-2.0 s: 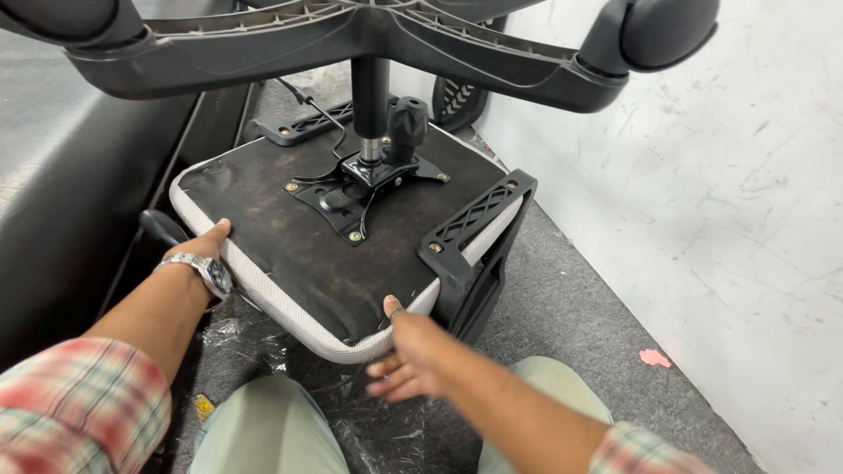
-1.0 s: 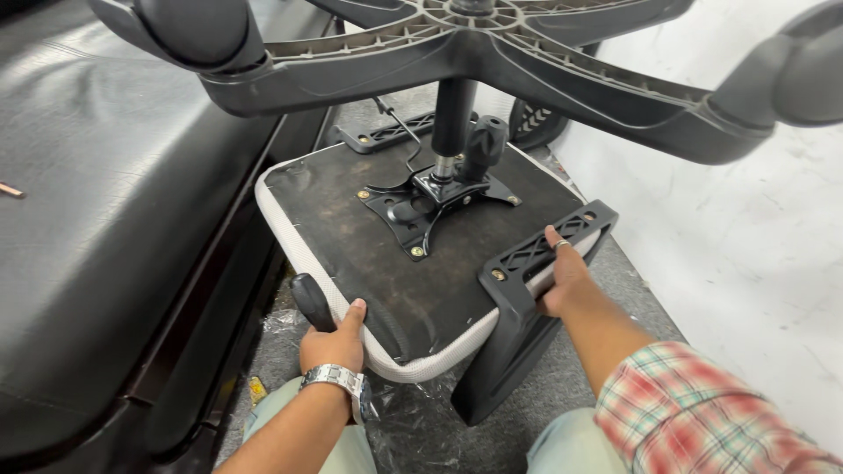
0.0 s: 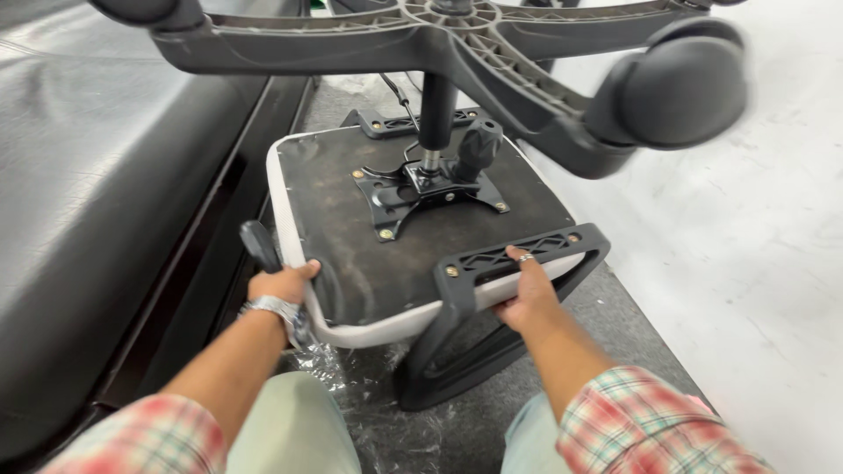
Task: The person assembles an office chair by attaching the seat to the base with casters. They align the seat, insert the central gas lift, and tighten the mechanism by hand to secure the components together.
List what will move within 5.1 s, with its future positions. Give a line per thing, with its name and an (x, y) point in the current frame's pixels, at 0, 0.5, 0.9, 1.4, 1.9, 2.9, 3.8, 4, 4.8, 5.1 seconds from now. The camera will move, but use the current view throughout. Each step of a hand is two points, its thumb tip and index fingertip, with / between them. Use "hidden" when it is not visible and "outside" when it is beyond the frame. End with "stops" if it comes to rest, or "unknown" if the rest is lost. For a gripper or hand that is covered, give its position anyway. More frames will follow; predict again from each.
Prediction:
office chair with wheeled base: (429, 166) (425, 174) (425, 176) (426, 176) (433, 175) (391, 170) (395, 190) (402, 190) (409, 194) (410, 195)
black-handled screwdriver: (267, 259) (245, 241) (242, 259) (317, 350) (382, 329) (270, 304) (197, 298) (206, 287) (318, 299) (316, 297)
left hand: (315, 265)/(296, 272) (290, 250)/(278, 254) (287, 259)/(269, 282) (354, 328)/(350, 366) (445, 333)/(403, 347) (332, 319)/(295, 329) (243, 286)/(223, 298) (250, 277)/(238, 289) (380, 312)/(318, 333) (377, 313)/(313, 325)
right hand: (510, 250)/(502, 260) (491, 268)/(485, 287) (493, 269)/(486, 298) (579, 243)/(610, 257) (577, 244)/(570, 268) (517, 269)/(519, 290) (438, 365)/(424, 387) (434, 373)/(417, 388) (537, 263)/(520, 270) (539, 254)/(526, 266)

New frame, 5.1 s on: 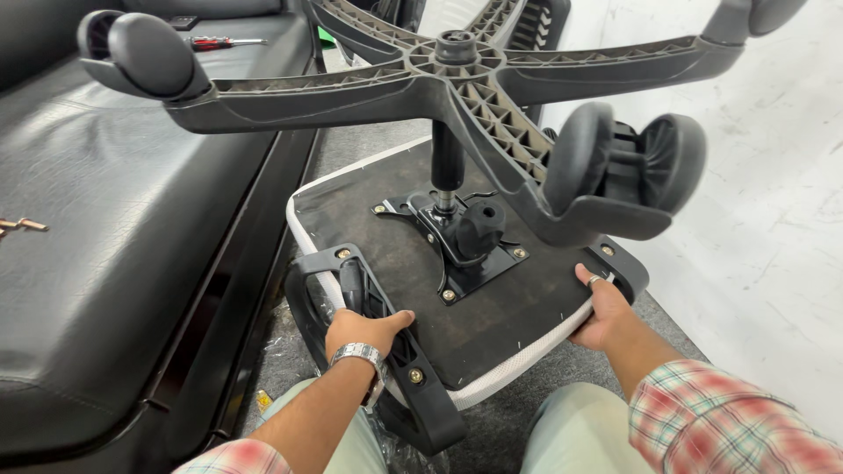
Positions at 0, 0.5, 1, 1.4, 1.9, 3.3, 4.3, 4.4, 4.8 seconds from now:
black-handled screwdriver: (354, 298) (353, 284) (331, 256) (332, 251) (335, 243) (386, 256) (392, 201) (401, 199) (404, 190)
left hand: (410, 316)/(352, 324) (399, 308)/(359, 319) (372, 285)/(337, 291) (366, 279)/(336, 282) (372, 273)/(337, 276) (401, 261)/(378, 273) (425, 220)/(409, 224) (430, 219)/(419, 209) (417, 215)/(416, 205)
right hand: (577, 266)/(564, 278) (582, 268)/(568, 283) (571, 295)/(559, 309) (568, 309)/(557, 321) (563, 313)/(533, 346) (379, 171)/(386, 196) (368, 190)/(381, 165) (382, 188)/(392, 154) (393, 187)/(396, 157)

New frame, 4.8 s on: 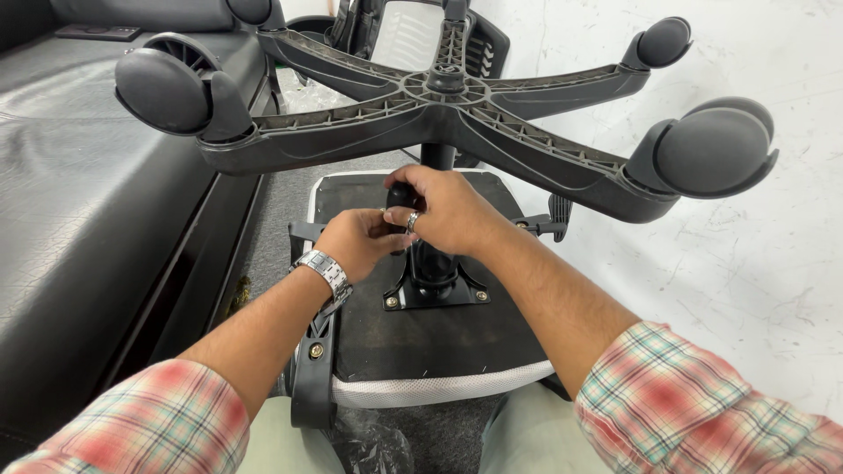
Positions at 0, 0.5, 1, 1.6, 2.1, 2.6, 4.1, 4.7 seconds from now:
black-handled screwdriver: (398, 217) (395, 222) (396, 221) (390, 225) stops
left hand: (409, 242)/(406, 232) (406, 255)/(399, 244) (405, 256)/(402, 246) (396, 257)/(393, 252) (396, 256)/(393, 250) (398, 250)/(395, 249) (406, 244)/(402, 239) (401, 246)/(389, 247)
right hand: (390, 215)/(392, 186) (386, 228)/(384, 201) (385, 229)/(385, 201) (376, 230)/(385, 202) (373, 227)/(387, 199) (371, 218)/(380, 188) (368, 223)/(389, 204) (375, 216)/(369, 193)

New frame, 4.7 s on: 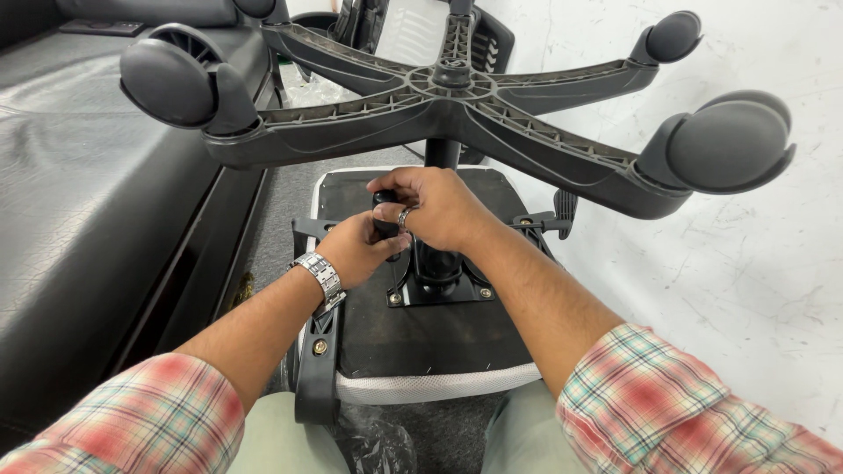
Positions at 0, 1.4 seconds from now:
left hand: (404, 243)/(392, 244) (406, 248)/(382, 261)

